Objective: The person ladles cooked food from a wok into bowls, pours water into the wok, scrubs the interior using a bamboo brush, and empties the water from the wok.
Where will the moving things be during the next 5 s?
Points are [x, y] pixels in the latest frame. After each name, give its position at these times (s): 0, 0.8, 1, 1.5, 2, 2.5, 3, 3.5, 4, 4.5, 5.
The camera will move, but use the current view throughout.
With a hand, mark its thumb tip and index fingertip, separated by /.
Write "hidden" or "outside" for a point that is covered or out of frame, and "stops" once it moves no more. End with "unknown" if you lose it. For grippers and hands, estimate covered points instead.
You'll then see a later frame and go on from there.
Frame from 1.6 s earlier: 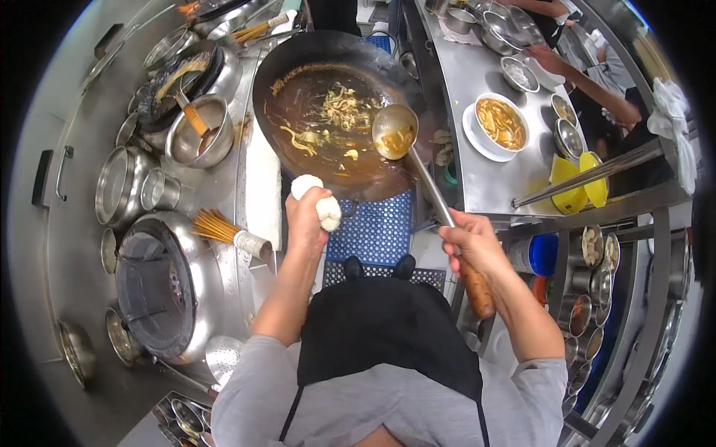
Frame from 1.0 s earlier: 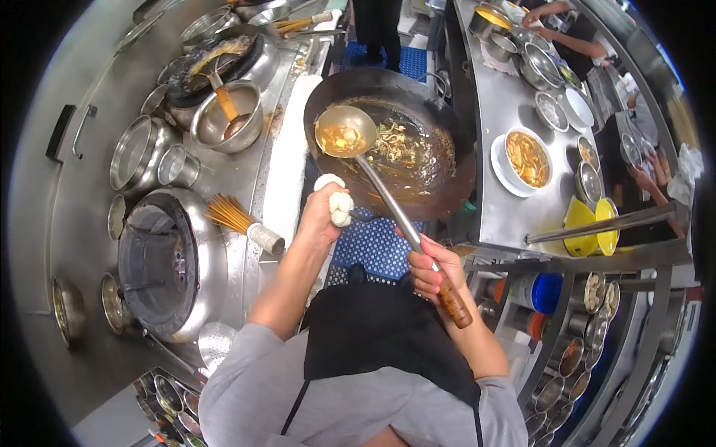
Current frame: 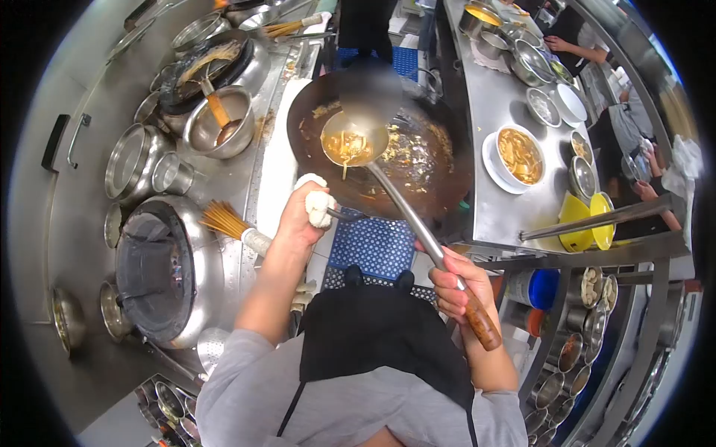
large black wok: [380, 145] [322, 115] [245, 136] [155, 272] [155, 296] [154, 268] [154, 279] stops
steel ladle with wooden handle: [407, 212] [539, 218] [537, 212] [542, 216] [535, 230] [517, 198] [112, 210] [112, 220] [109, 177] [112, 169] [161, 243]
white cloth: [318, 201] [259, 233] [214, 288] [176, 369] [176, 368] [175, 311] [188, 317] [315, 347] [323, 294] [330, 252] [345, 297]
left hand: [322, 187]/[319, 187] [258, 207]/[265, 214] [205, 263]/[215, 266] [164, 354]/[169, 352] [165, 361]/[169, 357] [165, 309]/[168, 305] [175, 314]/[179, 313] [311, 337]/[310, 341] [342, 246]/[336, 249] [335, 247]/[335, 245] [299, 307]/[293, 303]
right hand: [452, 256]/[424, 242] [522, 268]/[537, 248] [519, 261]/[534, 244] [519, 264]/[530, 251] [516, 265]/[518, 257] [514, 240]/[499, 213] [146, 226]/[144, 219] [120, 221]/[123, 220] [126, 169]/[126, 166] [115, 155]/[117, 157] [172, 248]/[173, 251]

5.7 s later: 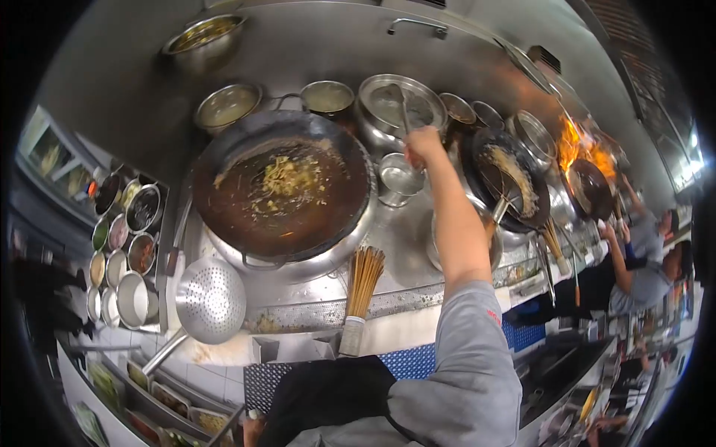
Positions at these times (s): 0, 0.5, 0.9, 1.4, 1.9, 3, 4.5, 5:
steel ladle with wooden handle: [405, 121] [396, 157] [331, 245] [421, 125] [408, 151] [235, 282] [197, 270] [197, 251]
white cloth: [254, 417] [250, 404] [243, 391] [250, 424] [216, 355] [207, 283] [179, 274] [204, 291]
bamboo wok brush: [361, 297] [361, 297] [361, 297] [361, 297] [361, 297] [314, 232] [264, 226] [288, 207]
left hand: [265, 417]/[262, 416] [253, 400]/[250, 404] [250, 394]/[247, 390] [256, 421]/[251, 419] [195, 345]/[224, 325] [201, 270]/[227, 284] [166, 257]/[187, 268] [209, 295]/[213, 280]
right hand: [405, 142]/[404, 144] [428, 161]/[413, 165] [349, 289]/[346, 277] [419, 148]/[419, 150] [431, 151]/[429, 158] [340, 274]/[345, 239] [290, 237]/[290, 228] [300, 237]/[303, 227]

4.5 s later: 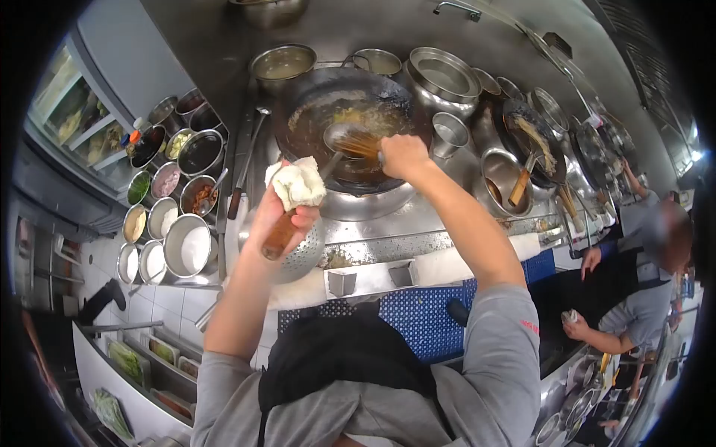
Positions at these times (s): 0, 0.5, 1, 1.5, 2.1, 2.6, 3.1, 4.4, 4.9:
steel ladle with wooden handle: [321, 177] [308, 165] [351, 175] [324, 163] [269, 140] [262, 141] [284, 151] [291, 137] [448, 206]
white cloth: [296, 182] [312, 207] [321, 185] [300, 207] [250, 208] [240, 208] [253, 217] [270, 232] [388, 263]
bamboo wok brush: [369, 150] [396, 134] [368, 126] [388, 142] [411, 135] [426, 116] [408, 114] [402, 135] [470, 258]
left hand: [282, 165]/[310, 175] [328, 204]/[317, 199] [308, 169]/[332, 174] [311, 205]/[306, 201] [255, 223]/[243, 204] [240, 216]/[231, 205] [256, 228]/[246, 211] [273, 236]/[270, 212] [391, 276]/[395, 252]
right hand: [394, 159]/[393, 152] [406, 158]/[405, 151] [383, 154]/[383, 145] [412, 157]/[411, 153] [440, 167]/[446, 150] [455, 146]/[461, 131] [431, 136]/[435, 130] [426, 176]/[429, 167] [471, 296]/[472, 288]

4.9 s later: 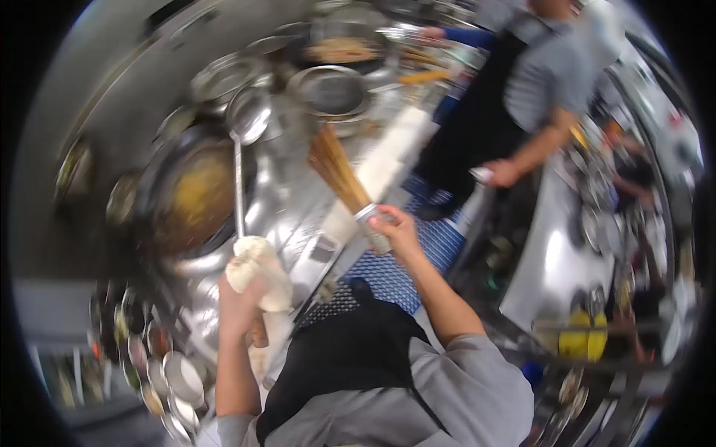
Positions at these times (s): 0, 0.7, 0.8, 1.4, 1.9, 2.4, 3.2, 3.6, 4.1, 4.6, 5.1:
steel ladle with wooden handle: [239, 196] [318, 157] [317, 161] [310, 188] stops
white cloth: [257, 272] [333, 197] [307, 212] [245, 380] [234, 368] [228, 371] [239, 215] [239, 218] [236, 226] [230, 318] [231, 370]
bamboo wok brush: [348, 188] [411, 214] [369, 179] [181, 214] [164, 205] [160, 204] [218, 166] [176, 186] [158, 198] [179, 188] [180, 197]
left hand: [265, 280]/[259, 258] [332, 181]/[333, 184] [303, 195]/[309, 192] [237, 376]/[239, 365] [228, 365]/[230, 354] [224, 372]/[225, 357] [246, 229]/[230, 220] [244, 229]/[229, 222] [241, 233]/[228, 226] [235, 313]/[226, 309] [234, 365]/[228, 362]
right hand: [368, 219]/[368, 209] [419, 264]/[418, 237] [377, 245]/[379, 205] [192, 210]/[190, 200] [175, 205]/[174, 194] [168, 204]/[168, 193] [225, 159]/[222, 154] [190, 183]/[188, 176] [170, 199]/[169, 190] [191, 183]/[187, 172] [190, 196]/[187, 184]

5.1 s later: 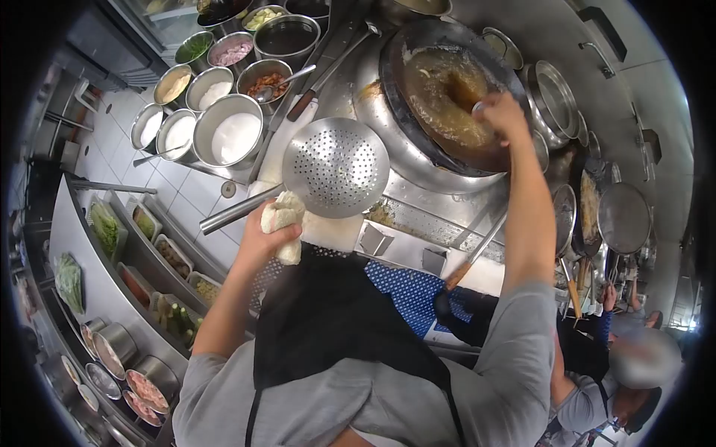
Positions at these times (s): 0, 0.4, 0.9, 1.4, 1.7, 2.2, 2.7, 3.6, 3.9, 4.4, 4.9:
white cloth: [284, 223] [256, 235] [280, 209] [317, 220] [321, 221] [347, 235] [338, 247] [321, 226] [360, 211] [439, 166] [436, 149]
bamboo wok brush: [469, 97] [476, 88] [473, 87] [464, 72] [453, 120] [461, 109] [460, 107] [498, 119] [497, 152] [504, 157] [497, 167]
left hand: [298, 230]/[291, 211] [259, 245]/[253, 220] [289, 225]/[283, 199] [325, 232]/[320, 209] [328, 234]/[323, 211] [356, 251]/[348, 229] [350, 264]/[341, 237] [333, 232]/[330, 211] [377, 209]/[380, 196] [444, 133]/[449, 160] [443, 134]/[442, 135]
right hand: [476, 114]/[483, 104] [484, 103]/[490, 92] [491, 105]/[490, 98] [478, 89]/[479, 85] [477, 154]/[477, 142] [479, 142]/[482, 124] [489, 128]/[485, 119] [517, 150]/[521, 128] [495, 195]/[513, 176] [511, 193]/[523, 184] [506, 211]/[513, 201]

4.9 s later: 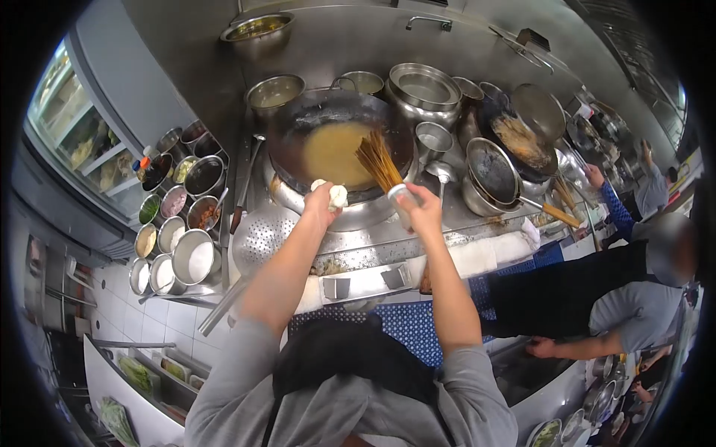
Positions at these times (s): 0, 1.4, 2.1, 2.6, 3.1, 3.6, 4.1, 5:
large black wok: [341, 145] [359, 118] [320, 151] [350, 149] [349, 149] [345, 145] stops
steel ladle with wooden handle: [441, 201] [441, 201] [441, 201] [448, 239] [454, 225] [448, 123] [439, 98] [426, 132]
white cloth: [333, 194] [306, 177] [273, 225] [319, 196] [327, 188] [318, 229] [259, 325] [356, 194]
bamboo wok brush: [385, 173] [339, 164] [422, 204] [415, 245] stops
left hand: [330, 180]/[332, 182] [312, 169]/[303, 165] [278, 216]/[275, 213] [316, 182]/[323, 188] [323, 175]/[331, 179] [316, 208]/[323, 212] [254, 315]/[257, 310] [359, 203]/[347, 187]
right hand: [399, 196]/[407, 186] [341, 205]/[361, 180] [417, 246]/[434, 235] [430, 284]/[433, 283] [436, 265]/[442, 266] [448, 161]/[459, 141] [450, 94]/[452, 96] [435, 175]/[439, 153]

